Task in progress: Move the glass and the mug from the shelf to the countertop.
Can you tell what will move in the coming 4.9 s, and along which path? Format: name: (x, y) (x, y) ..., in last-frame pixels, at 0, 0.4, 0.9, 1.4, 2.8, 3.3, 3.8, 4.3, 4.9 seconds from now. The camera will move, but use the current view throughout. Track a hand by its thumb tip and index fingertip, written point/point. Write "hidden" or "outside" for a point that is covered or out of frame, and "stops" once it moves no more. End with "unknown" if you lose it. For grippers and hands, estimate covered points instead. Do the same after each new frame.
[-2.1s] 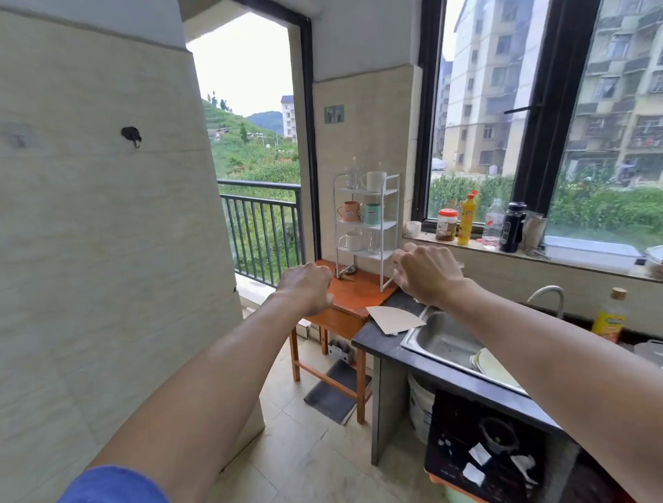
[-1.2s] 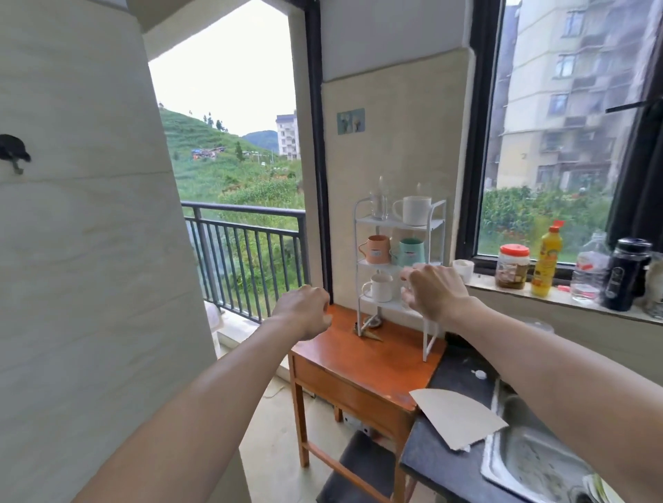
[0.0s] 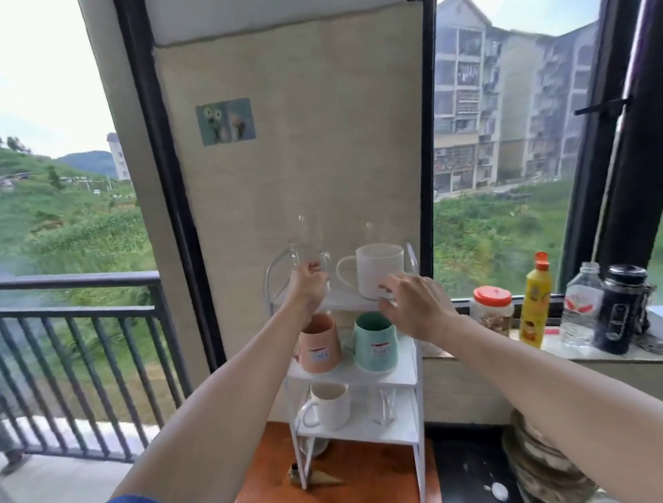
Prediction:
faceted glass mug: (310, 262) (311, 266) (316, 269) (327, 280) hidden hidden hidden hidden hidden
white mug with printed picture: (379, 269) (379, 269) (380, 270) (381, 288) hidden hidden hidden hidden hidden
left hand: (324, 280)/(329, 273) (305, 271)/(308, 272) (298, 263)/(301, 278) (307, 272)/(306, 290) unknown
right hand: (381, 295)/(384, 287) (343, 286)/(343, 284) (338, 269)/(346, 276) (400, 288)/(394, 313) unknown

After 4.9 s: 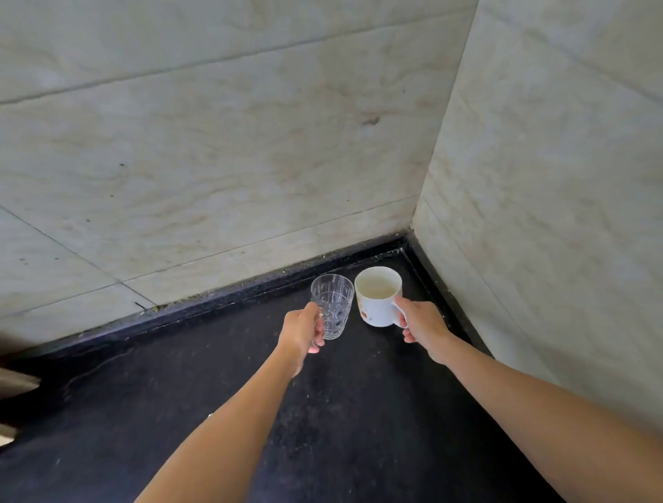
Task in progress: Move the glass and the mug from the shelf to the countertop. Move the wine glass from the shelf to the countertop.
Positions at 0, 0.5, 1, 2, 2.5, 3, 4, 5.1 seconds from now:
faceted glass mug: (331, 305) (333, 281) stops
white mug with printed picture: (378, 296) (373, 272) stops
left hand: (315, 314)/(319, 330) (315, 291)/(322, 301) (264, 354)/(261, 351) unknown
right hand: (396, 299)/(402, 323) (392, 280)/(390, 295) (338, 300)/(337, 287) unknown

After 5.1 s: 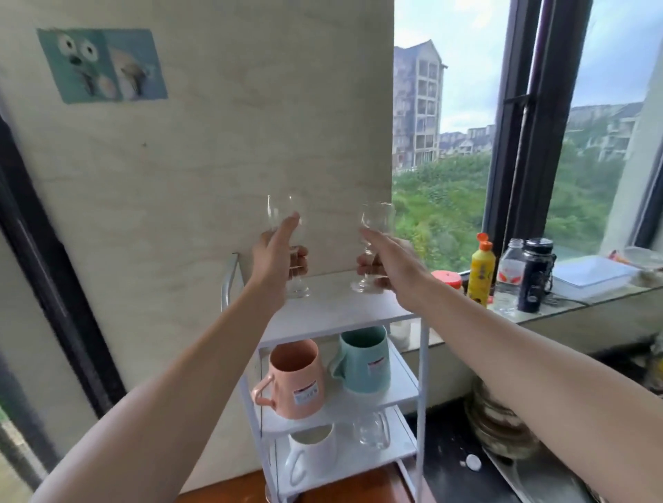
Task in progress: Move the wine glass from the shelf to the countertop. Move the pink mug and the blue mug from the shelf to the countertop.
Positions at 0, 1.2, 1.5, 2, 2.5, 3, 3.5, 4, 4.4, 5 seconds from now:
taller wine glass: (288, 241) outside hidden hidden hidden hidden hidden hidden hidden hidden
left hand: (297, 213)/(295, 229) outside unknown

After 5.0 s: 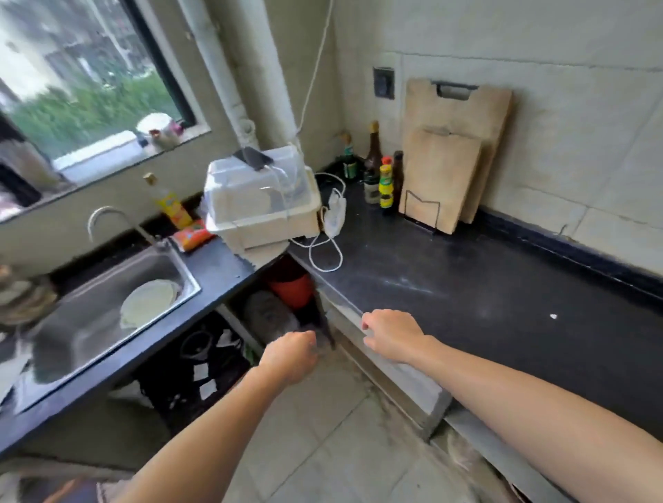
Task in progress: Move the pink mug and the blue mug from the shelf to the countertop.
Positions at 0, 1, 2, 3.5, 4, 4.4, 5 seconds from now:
left hand: (314, 352)/(313, 343) outside outside outside outside outside outside
right hand: (368, 333)/(367, 327) outside outside outside outside outside outside

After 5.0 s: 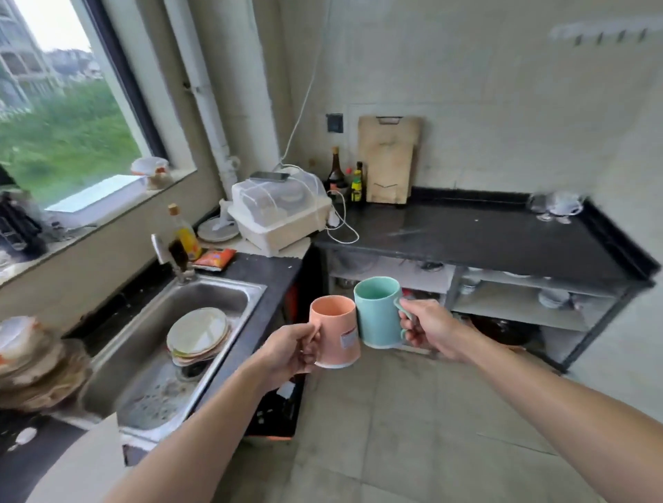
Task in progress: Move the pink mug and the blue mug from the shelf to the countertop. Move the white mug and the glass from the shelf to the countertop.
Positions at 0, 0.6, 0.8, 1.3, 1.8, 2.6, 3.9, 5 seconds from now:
pink mug: (335, 331) (457, 254) (482, 232) (543, 223) (546, 218) (549, 220) (542, 224) (542, 224)
blue-green mug: (378, 311) (505, 240) (536, 218) (602, 208) (598, 201) (581, 201) (590, 192) hidden
left hand: (316, 331)/(314, 343) (445, 245)/(445, 249) (472, 221)/(469, 223) (538, 210)/(536, 210) (541, 207)/(545, 206) (546, 210)/(549, 213) (464, 251)/(460, 255) outside
right hand: (400, 301)/(405, 318) (522, 247)/(523, 256) (553, 228)/(553, 238) (613, 220)/(608, 229) (603, 215)/(599, 222) (587, 220)/(582, 224) (484, 229)/(476, 230) outside

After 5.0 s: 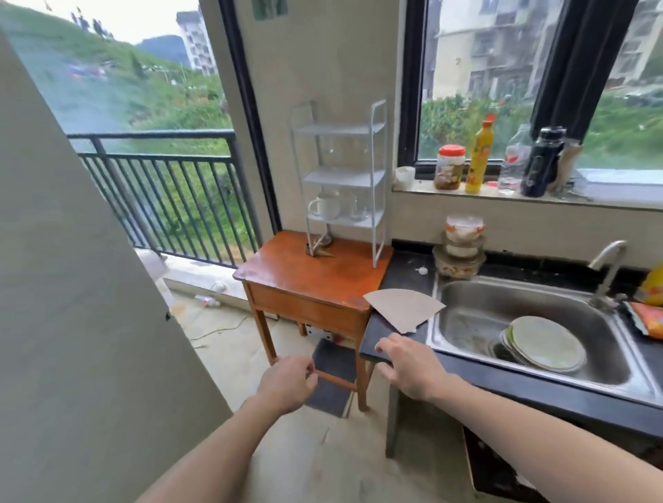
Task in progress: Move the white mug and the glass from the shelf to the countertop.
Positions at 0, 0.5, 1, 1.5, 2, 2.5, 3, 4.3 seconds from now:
plain white mug: (328, 205) (328, 205) (328, 205) (328, 205) (325, 205) (336, 235) (414, 315) hidden
smooth clear glass mug: (358, 208) (358, 208) (358, 208) (358, 208) (354, 209) (360, 251) (439, 360) hidden
left hand: (317, 369)/(316, 372) (298, 280)/(297, 283) (292, 214)/(292, 218) (317, 202)/(316, 200) (319, 205)/(317, 210) (327, 230)/(320, 234) (404, 303)/(396, 303) unknown
right hand: (377, 360)/(377, 352) (344, 265)/(344, 259) (339, 219)/(346, 216) (352, 195)/(350, 207) (354, 202)/(349, 210) (365, 244)/(355, 249) (445, 362)/(424, 362) unknown

